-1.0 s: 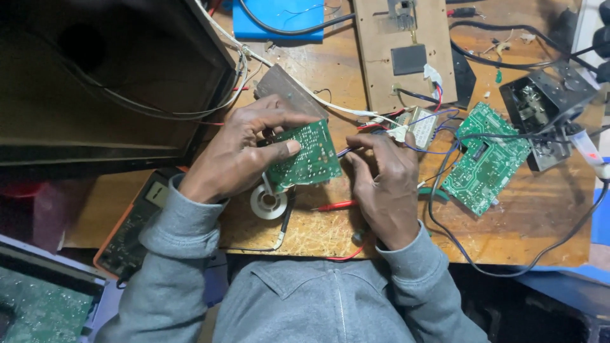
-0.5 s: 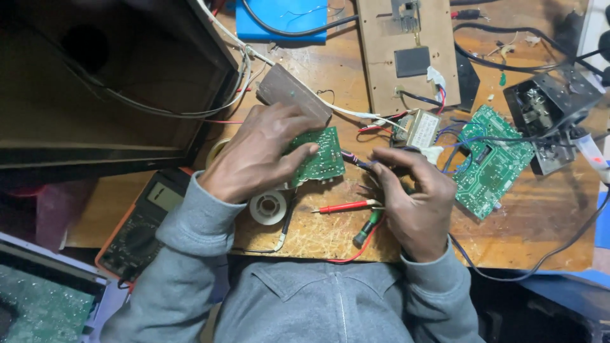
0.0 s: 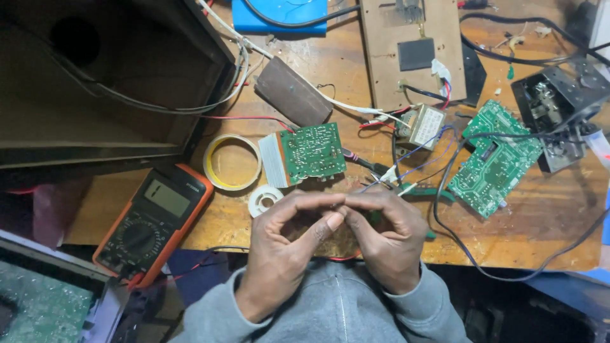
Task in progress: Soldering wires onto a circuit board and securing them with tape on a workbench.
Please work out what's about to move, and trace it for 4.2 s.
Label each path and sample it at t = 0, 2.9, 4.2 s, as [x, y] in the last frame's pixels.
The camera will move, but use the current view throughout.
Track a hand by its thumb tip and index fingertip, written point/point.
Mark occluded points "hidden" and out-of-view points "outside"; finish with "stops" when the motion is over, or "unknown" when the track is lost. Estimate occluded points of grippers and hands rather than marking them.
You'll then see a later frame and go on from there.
small green circuit board with heatsink: [305, 153] [305, 153] [334, 139]
soldering iron: [595, 141] [418, 201] [440, 185]
thin blue wires: [391, 173] [395, 188] [410, 172]
left hand: [339, 218]/[344, 199] [353, 210]/[355, 206] [337, 185]/[285, 123]
right hand: [343, 206]/[345, 202] [387, 228]/[391, 210] [385, 195]/[428, 170]

